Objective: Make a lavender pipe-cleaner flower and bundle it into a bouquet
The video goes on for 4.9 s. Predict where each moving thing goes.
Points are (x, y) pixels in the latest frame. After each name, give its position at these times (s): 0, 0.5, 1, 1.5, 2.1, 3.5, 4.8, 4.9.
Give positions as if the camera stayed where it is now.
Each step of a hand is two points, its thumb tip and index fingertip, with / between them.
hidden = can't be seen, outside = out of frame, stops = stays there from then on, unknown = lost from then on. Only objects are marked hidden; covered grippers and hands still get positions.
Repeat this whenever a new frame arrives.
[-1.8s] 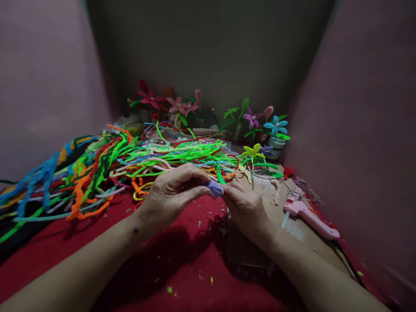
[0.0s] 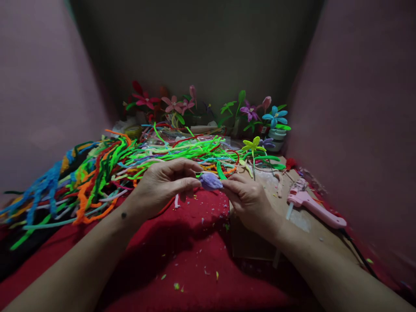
lavender pipe-cleaner flower bud: (211, 181) (211, 183) (212, 187) (211, 185) (223, 169) (211, 184) (221, 171) (240, 155)
left hand: (202, 182)/(204, 173) (205, 182)/(206, 181) (204, 187)/(209, 186) (204, 182)/(206, 180) (193, 165)/(194, 166) (207, 181)/(209, 172) (193, 167)/(192, 157) (182, 158)/(177, 158)
right hand: (222, 187)/(215, 193) (221, 189)/(213, 191) (218, 194)/(211, 198) (221, 193)/(217, 193) (221, 183)/(220, 196) (221, 194)/(216, 202) (225, 185)/(224, 195) (234, 170)/(231, 179)

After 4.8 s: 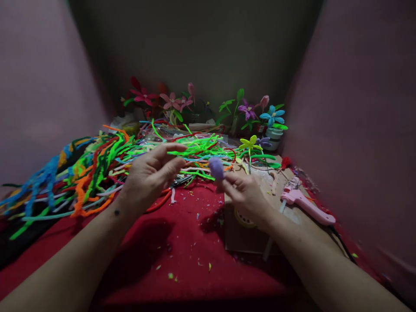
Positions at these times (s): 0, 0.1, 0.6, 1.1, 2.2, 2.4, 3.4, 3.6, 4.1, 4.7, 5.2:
lavender pipe-cleaner flower bud: (216, 168) (234, 153) (234, 155) (237, 153) (242, 150) (240, 151) (234, 154) (236, 154) (239, 152) stops
thin dark wire stem: hidden hidden hidden hidden (201, 184) (202, 196) (202, 175) (214, 184) stops
left hand: (187, 163)/(187, 154) (177, 154)/(172, 155) (182, 168)/(178, 174) (206, 181)/(208, 182) (215, 207)/(211, 207) (217, 231)/(216, 228) (208, 180)/(205, 185) (218, 185)/(217, 192) (219, 186)/(218, 195) (219, 185)/(221, 187) (217, 186)/(220, 190)
right hand: (219, 182)/(218, 191) (228, 167)/(225, 176) (229, 164)/(226, 170) (233, 161)/(228, 167) (237, 157)/(233, 163) (236, 158)/(232, 164) (232, 161)/(229, 166) (234, 160)/(228, 164) (235, 159)/(228, 161) stops

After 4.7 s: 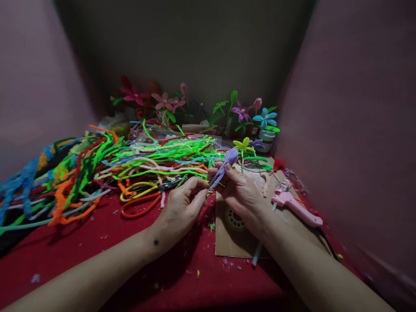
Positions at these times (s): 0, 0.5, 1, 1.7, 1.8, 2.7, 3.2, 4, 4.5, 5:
lavender pipe-cleaner flower bud: (231, 158) (231, 157) (229, 158) (226, 160) (226, 160) (224, 161) (223, 162) (223, 164) (226, 165) (221, 164)
left hand: (209, 190)/(211, 192) (207, 191)/(210, 195) (208, 191)/(211, 194) (205, 190)/(210, 193) (205, 190)/(208, 196) (204, 189)/(205, 196) (208, 188)/(203, 187) (216, 192)/(219, 191) (223, 181)/(222, 191) (211, 177)/(211, 182)
right hand: (226, 163)/(220, 164) (227, 163)/(221, 163) (224, 166)/(215, 165) (222, 166)/(213, 167) (221, 166)/(213, 167) (218, 170)/(211, 170) (215, 174)/(212, 173) (214, 175)/(213, 173) (216, 179)/(213, 170) (214, 180)/(213, 172)

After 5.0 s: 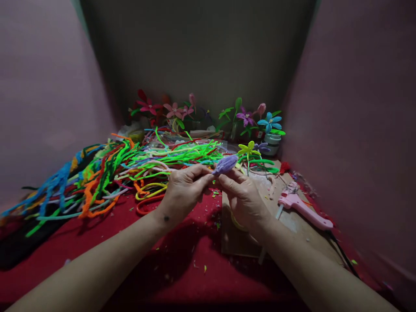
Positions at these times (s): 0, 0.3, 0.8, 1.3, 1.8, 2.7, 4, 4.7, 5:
lavender pipe-cleaner flower bud: (226, 165) (229, 169) (229, 169) (226, 170) (225, 172) (224, 173) (217, 172) (220, 173) (222, 177)
left hand: (216, 177)/(217, 181) (215, 181)/(218, 184) (218, 181)/(223, 183) (217, 182)/(220, 190) (213, 190)/(217, 180) (210, 183)/(214, 187) (210, 184)/(210, 186) (213, 183)/(211, 191) (217, 185)/(214, 194)
right hand: (219, 178)/(218, 171) (220, 174)/(221, 176) (220, 175)/(219, 176) (219, 178)/(220, 176) (218, 177)/(219, 178) (217, 179)/(218, 178) (216, 182)/(214, 171) (219, 175)/(217, 161) (221, 174)/(217, 168)

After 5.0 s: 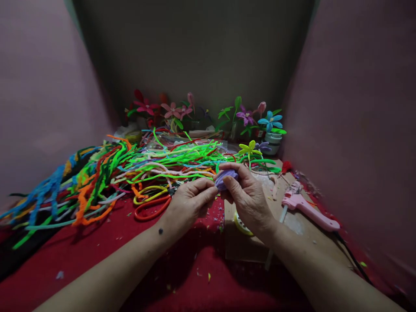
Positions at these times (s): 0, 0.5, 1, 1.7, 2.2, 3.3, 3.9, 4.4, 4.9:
lavender pipe-cleaner flower bud: (226, 179) (234, 182) (238, 193) (231, 169) (225, 172) (210, 176) (191, 164) (191, 171) (184, 164)
thin dark wire stem: hidden hidden hidden hidden hidden hidden (179, 211) (171, 240) (170, 230)
yellow-green tape roll with white core: (245, 223) (245, 223) (245, 223) (245, 223) (245, 223) (245, 223) (250, 222) (227, 202) (212, 196)
left hand: (220, 188)/(217, 197) (232, 195)/(226, 207) (236, 204)/(237, 210) (227, 178)/(222, 190) (222, 185)/(213, 197) (202, 185)/(206, 186) (195, 177)/(196, 182) (196, 181)/(195, 189) (190, 176)/(191, 179)
right hand: (225, 176)/(220, 169) (229, 170)/(233, 172) (250, 154)/(239, 168) (253, 146)/(238, 153) (223, 176)/(220, 165) (215, 160)/(214, 164) (242, 227)/(239, 195) (218, 208)/(226, 175) (204, 199)/(203, 172)

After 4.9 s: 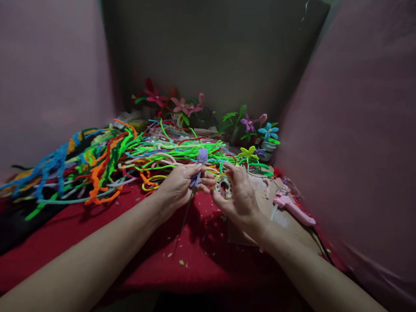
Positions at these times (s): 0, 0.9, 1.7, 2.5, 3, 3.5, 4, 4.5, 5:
lavender pipe-cleaner flower bud: (202, 158) (215, 161) (225, 170) (233, 169) (235, 170) (235, 164) (232, 164) (233, 167) (235, 168)
yellow-green tape roll with white core: (224, 187) hidden hidden (228, 193) (228, 193) (229, 192) (228, 189) (230, 196) (229, 196)
left hand: (205, 168)/(208, 171) (216, 171)/(217, 177) (224, 180)/(220, 190) (223, 186)/(227, 170) (222, 186)/(229, 180) (224, 177)/(223, 180) (223, 177)/(222, 178) (225, 178)/(226, 181) (227, 181)/(229, 183)
right hand: (218, 189)/(221, 165) (227, 174)/(225, 181) (220, 182)/(217, 179) (225, 177)/(224, 174) (227, 177)/(226, 181) (226, 175)/(222, 174) (227, 175)/(223, 176) (225, 179)/(223, 178) (226, 176)/(224, 174)

